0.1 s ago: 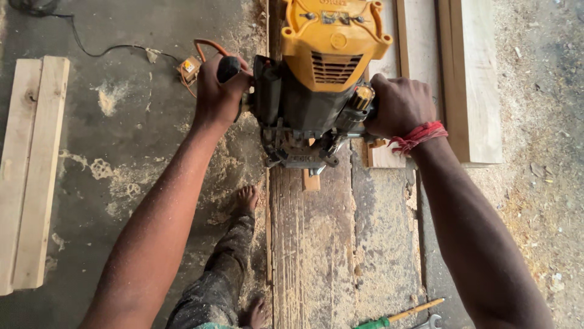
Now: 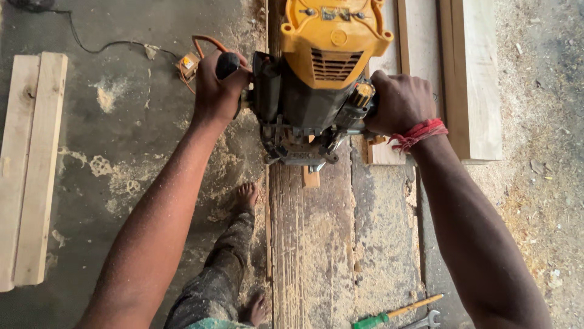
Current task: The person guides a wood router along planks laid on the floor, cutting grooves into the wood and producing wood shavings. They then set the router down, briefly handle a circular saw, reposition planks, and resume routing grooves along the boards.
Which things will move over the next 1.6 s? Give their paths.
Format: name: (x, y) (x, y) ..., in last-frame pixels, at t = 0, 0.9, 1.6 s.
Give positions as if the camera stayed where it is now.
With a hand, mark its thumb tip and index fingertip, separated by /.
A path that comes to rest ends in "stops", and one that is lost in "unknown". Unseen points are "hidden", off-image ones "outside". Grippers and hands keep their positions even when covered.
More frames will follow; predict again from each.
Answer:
yellow and black wood router: (318, 80) (312, 71) (309, 57)
left hand: (250, 66)/(247, 69) (248, 55)/(245, 55) (252, 37)/(247, 35)
right hand: (368, 108)/(377, 94) (366, 100)/(373, 83) (366, 84)/(372, 71)

